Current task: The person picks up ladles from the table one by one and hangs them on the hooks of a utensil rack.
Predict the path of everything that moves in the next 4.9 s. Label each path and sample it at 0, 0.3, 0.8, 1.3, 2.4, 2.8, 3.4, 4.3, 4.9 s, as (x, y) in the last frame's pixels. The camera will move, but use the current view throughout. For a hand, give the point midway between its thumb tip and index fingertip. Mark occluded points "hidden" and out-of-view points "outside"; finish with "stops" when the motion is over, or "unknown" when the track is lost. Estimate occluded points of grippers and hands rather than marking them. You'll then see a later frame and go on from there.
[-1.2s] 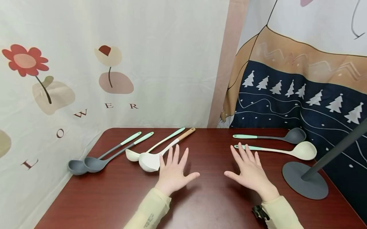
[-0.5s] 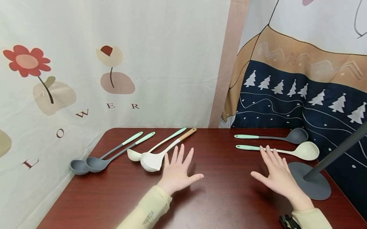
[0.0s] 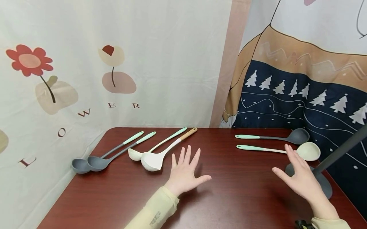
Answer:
dark gray utensil rack: (345, 147) (345, 147) (345, 147) hidden (337, 148) (310, 134) (266, 121) (229, 118) (219, 117)
right hand: (276, 156) (302, 149) unknown

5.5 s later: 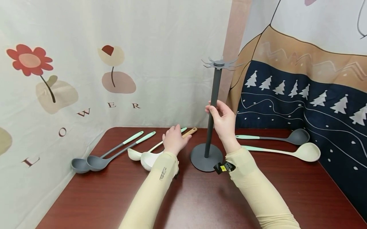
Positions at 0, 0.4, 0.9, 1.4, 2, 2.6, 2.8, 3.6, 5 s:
white ladle with wooden handle: (162, 153) (162, 153) (162, 153) (169, 147) (169, 147) (172, 146) (174, 143) (179, 131) (179, 113)
left hand: (180, 132) (179, 135) (176, 141) (173, 144) (171, 144) (173, 143) (173, 141) (178, 130) (178, 116)

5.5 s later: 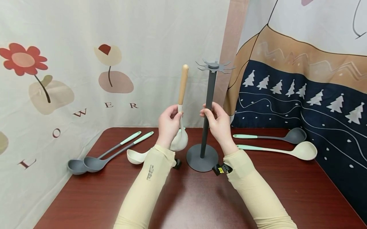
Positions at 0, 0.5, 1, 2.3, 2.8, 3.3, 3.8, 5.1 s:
white ladle with wooden handle: (180, 109) (181, 104) (184, 101) (189, 103) (192, 105) stops
left hand: (176, 110) (178, 106) (181, 102) (185, 104) (188, 106) (191, 107) (188, 106) (176, 122)

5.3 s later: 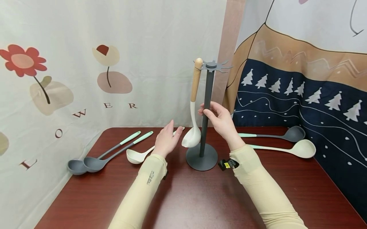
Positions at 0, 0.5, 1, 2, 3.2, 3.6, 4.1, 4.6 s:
cream ladle with mint handle: (154, 147) (154, 147) (154, 147) (154, 147) (158, 143) (158, 143) (160, 141) (164, 132)
left hand: (172, 124) (170, 127) (168, 131) (161, 142) (152, 145) (152, 144) (155, 144) (160, 136)

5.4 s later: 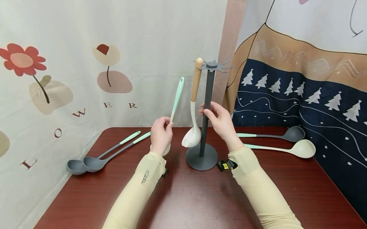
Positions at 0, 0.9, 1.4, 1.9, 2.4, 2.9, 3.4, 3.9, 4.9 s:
cream ladle with mint handle: (171, 119) (173, 112) (178, 111) (184, 112) (186, 113) (191, 115) (193, 117) (195, 117) (196, 114)
left hand: (167, 123) (169, 118) (174, 118) (179, 119) (182, 120) (186, 122) (188, 124) (191, 125) (187, 123)

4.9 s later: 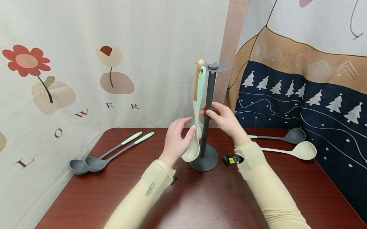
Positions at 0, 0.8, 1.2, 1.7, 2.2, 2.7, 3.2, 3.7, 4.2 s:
dark gray utensil rack: (207, 119) (207, 119) (207, 119) (207, 119) (205, 119) (204, 119) (202, 118) (201, 118) (199, 119)
white ladle with wooden handle: (195, 106) (195, 106) (195, 106) (195, 106) (197, 107) (201, 97) (201, 91) (208, 96) (205, 96)
cream ladle with mint handle: (197, 115) (197, 115) (197, 115) (197, 115) (194, 112) (194, 106) (192, 101) stops
left hand: (189, 124) (172, 129) unknown
right hand: (199, 110) (199, 110) (199, 110) (199, 110) (198, 108) (196, 106) (194, 105) (193, 105) (191, 107)

